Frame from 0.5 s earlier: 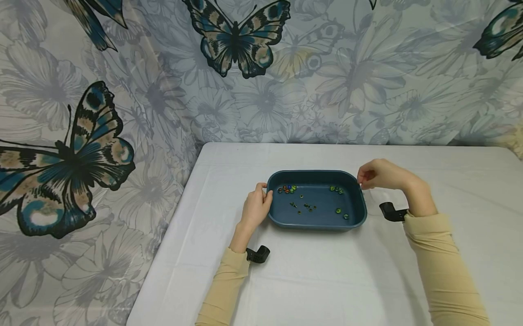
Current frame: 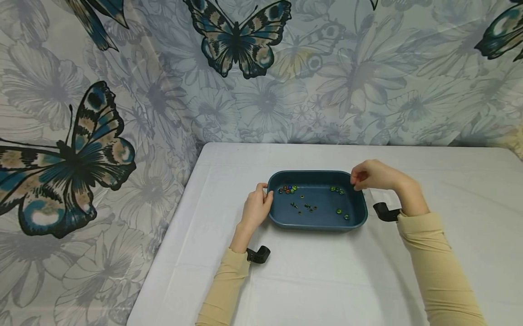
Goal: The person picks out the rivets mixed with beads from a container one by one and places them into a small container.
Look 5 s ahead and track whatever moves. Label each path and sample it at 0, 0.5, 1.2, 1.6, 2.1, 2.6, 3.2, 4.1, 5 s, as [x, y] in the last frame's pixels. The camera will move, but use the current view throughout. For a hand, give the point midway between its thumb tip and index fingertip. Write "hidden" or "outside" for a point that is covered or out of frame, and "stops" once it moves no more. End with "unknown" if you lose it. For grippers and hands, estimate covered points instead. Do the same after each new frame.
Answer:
right hand: [362, 188] [355, 188] [346, 189] [342, 191] [336, 193] [333, 195] [330, 198] [325, 202] [322, 206]

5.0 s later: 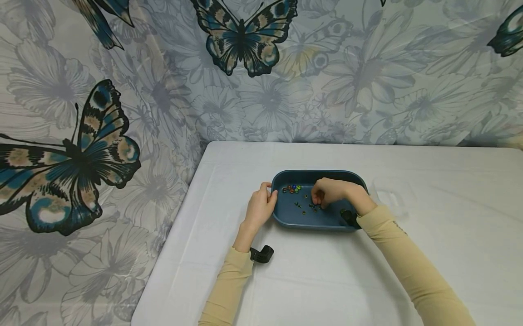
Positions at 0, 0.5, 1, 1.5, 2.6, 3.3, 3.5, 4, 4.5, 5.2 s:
right hand: [327, 206] [326, 208] [326, 209] [326, 210] [327, 210] [327, 207] [328, 205] [332, 202] [336, 198] [343, 194]

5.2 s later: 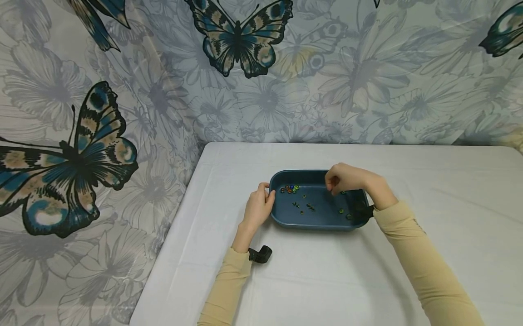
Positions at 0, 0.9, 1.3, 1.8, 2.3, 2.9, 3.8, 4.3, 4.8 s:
right hand: [340, 193] [350, 191] [356, 189] [363, 187] [372, 188] [381, 187] [388, 189] stops

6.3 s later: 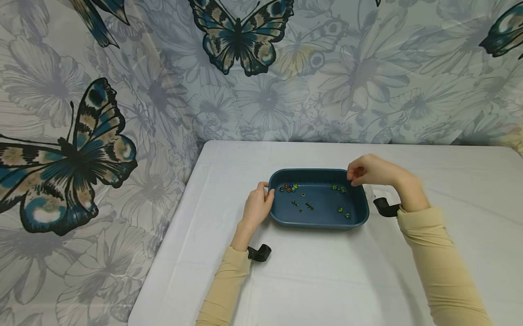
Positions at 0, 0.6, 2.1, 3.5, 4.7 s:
right hand: [359, 184] [346, 190] [323, 204] [320, 209] [318, 210]

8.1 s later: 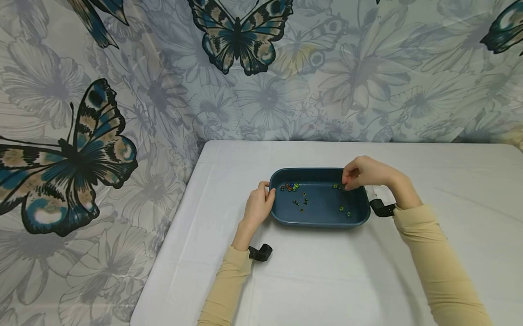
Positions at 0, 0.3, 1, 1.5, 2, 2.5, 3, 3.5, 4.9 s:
right hand: [353, 187] [359, 187] [368, 186] [376, 186] [382, 186] [386, 186] [387, 186] [388, 187] [346, 183]

